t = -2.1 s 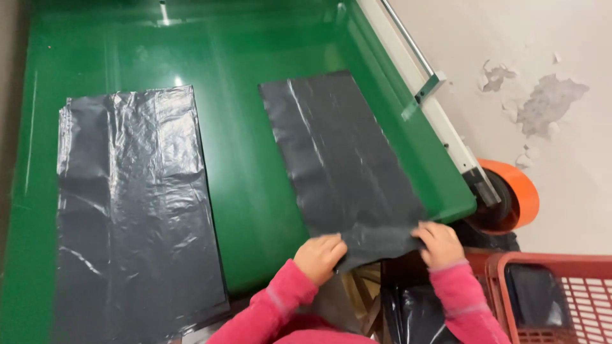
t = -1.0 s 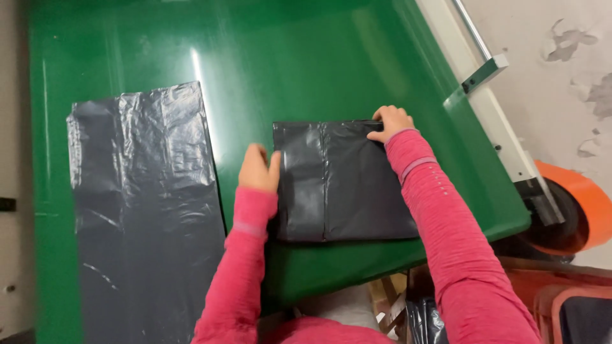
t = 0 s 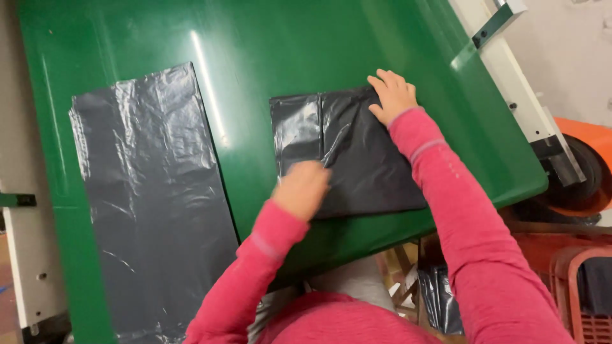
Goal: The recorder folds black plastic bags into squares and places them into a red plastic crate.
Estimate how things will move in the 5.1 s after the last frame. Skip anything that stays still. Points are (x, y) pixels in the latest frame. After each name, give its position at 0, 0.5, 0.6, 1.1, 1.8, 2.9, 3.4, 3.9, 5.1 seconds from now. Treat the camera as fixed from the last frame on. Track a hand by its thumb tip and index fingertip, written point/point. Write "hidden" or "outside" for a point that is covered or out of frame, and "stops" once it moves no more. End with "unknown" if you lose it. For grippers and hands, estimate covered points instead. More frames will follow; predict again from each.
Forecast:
black plastic bag: (344, 155) (344, 147) (343, 154) (349, 188) (373, 197) (368, 192) stops
black plastic bag: (155, 210) (155, 210) (155, 210) (155, 210) (155, 210) (168, 221) (176, 245) (202, 197) (203, 230)
left hand: (320, 187)/(316, 175) (361, 188)/(359, 166) (345, 174)/(345, 156) (308, 219)/(292, 188) (341, 189)/(331, 192) outside outside (107, 171)/(99, 166) (167, 303)/(162, 298)
right hand: (369, 108)/(370, 79) (372, 107)/(375, 94) (378, 117)/(380, 107) (396, 219)/(390, 200) (397, 222)/(384, 209) (223, 338)/(196, 328) (251, 312)/(240, 304) (192, 147)/(189, 131) (186, 294)/(166, 285)

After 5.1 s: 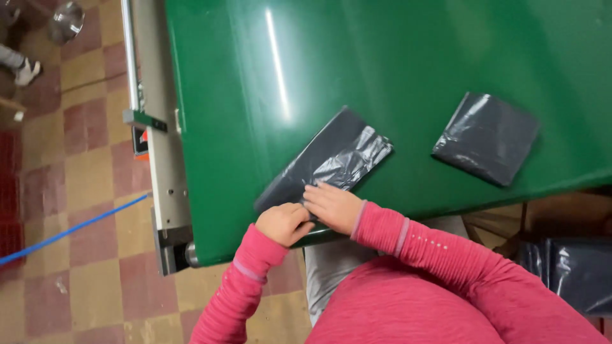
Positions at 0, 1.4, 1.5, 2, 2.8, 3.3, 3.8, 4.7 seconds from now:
black plastic bag: (325, 164) (532, 135) (515, 146) outside outside stops
black plastic bag: hidden hidden hidden hidden outside (560, 118) (506, 135) (492, 134)
left hand: (306, 217)/(301, 213) (531, 124)/(506, 114) (518, 132)/(503, 126) outside (535, 244)/(554, 218) (527, 234)/(541, 226) (453, 85)/(452, 75) (408, 112)/(436, 109)
right hand: (324, 211)/(310, 199) (582, 135)/outside (576, 145)/outside outside outside outside (608, 81)/outside (557, 95)/(560, 87)

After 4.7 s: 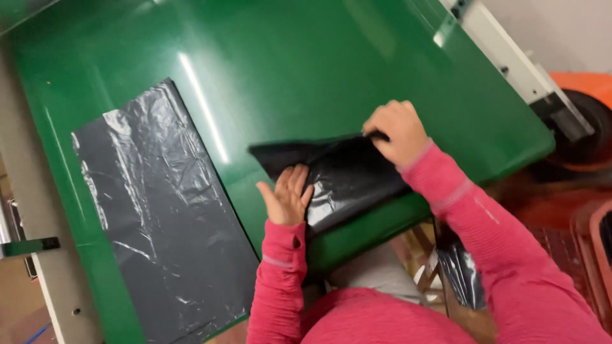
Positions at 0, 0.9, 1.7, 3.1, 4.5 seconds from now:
black plastic bag: (339, 182) (373, 204) (381, 208) (380, 194) (380, 194)
black plastic bag: (163, 220) (163, 220) (148, 230) (222, 240) (226, 251)
left hand: (260, 177)/(293, 161) (363, 251)/(360, 242) (248, 336)/(212, 303) (97, 269)/(89, 263) outside
right hand: (373, 139)/(370, 134) (362, 263)/(354, 254) (365, 264)/(389, 244) (194, 211)/(191, 200) outside

